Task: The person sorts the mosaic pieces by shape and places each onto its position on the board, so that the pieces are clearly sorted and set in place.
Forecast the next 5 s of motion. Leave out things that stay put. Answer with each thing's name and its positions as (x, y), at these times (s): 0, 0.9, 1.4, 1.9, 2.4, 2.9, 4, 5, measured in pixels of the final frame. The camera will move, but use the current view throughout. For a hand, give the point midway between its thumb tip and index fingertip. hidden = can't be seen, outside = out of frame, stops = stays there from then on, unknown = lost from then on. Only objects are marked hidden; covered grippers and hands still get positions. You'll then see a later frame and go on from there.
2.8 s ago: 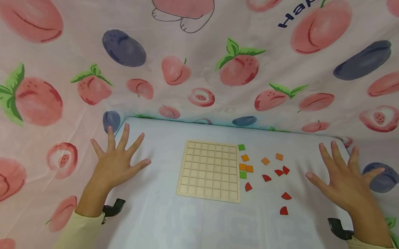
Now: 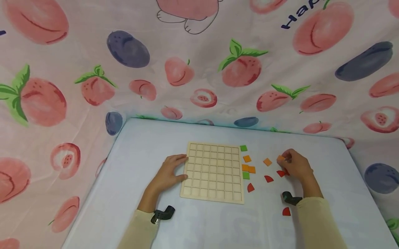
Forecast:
light orange square tile: (281, 158) (242, 159) (214, 160) (195, 161) stops
right hand: (281, 159) (243, 157) (215, 158) (198, 159) (196, 159) (196, 158) (195, 158) (211, 160)

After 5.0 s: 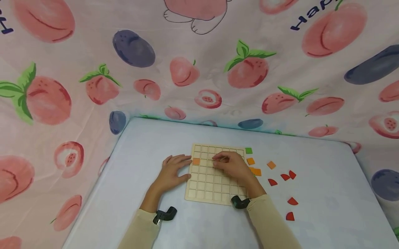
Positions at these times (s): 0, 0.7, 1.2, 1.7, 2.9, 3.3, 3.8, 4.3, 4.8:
light orange square tile: (271, 165) (271, 165) (271, 165) (271, 165) (273, 164) (259, 163) (236, 162) (217, 163) (206, 160)
right hand: (214, 161) (255, 159) (268, 162) (270, 166) (273, 161) (260, 159) (237, 159) (220, 161) (209, 159)

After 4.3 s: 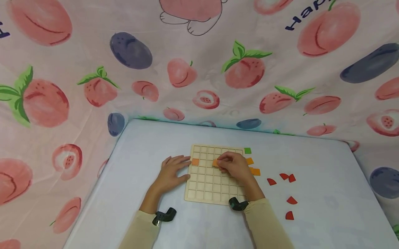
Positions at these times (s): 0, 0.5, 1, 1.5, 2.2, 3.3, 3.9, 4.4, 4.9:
light orange square tile: (216, 163) (205, 161) (203, 162) stops
right hand: (219, 161) (208, 159) (206, 160) (205, 161) (205, 161) (205, 162) (209, 162) (235, 151) (249, 149)

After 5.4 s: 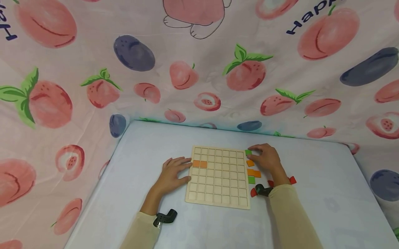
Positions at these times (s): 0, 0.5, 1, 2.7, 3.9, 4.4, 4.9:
green square tile: (248, 152) (249, 153) (248, 154) (211, 165) stops
right hand: (250, 152) (251, 153) (247, 154) (211, 166) (214, 164) (215, 164) (224, 160)

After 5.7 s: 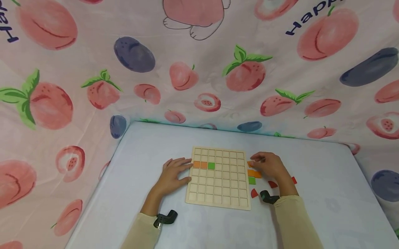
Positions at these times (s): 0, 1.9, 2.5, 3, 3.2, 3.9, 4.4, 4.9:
bright orange square tile: (251, 164) (221, 163) (219, 166) stops
right hand: (251, 161) (223, 161) (221, 164) (220, 165) (220, 165) (220, 167) (221, 166) (231, 161)

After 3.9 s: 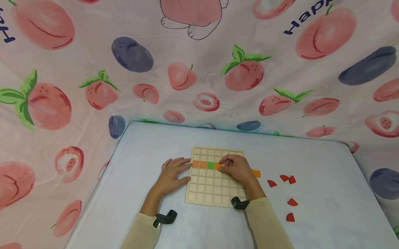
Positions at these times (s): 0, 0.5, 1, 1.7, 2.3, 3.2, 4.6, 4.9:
bright orange square tile: (257, 174) (257, 174) (257, 173) (257, 173) (257, 173) (242, 165) (226, 166) (226, 167)
right hand: (220, 166) (220, 165) (230, 161) (254, 171) (256, 173) (242, 163) (227, 165) (227, 165)

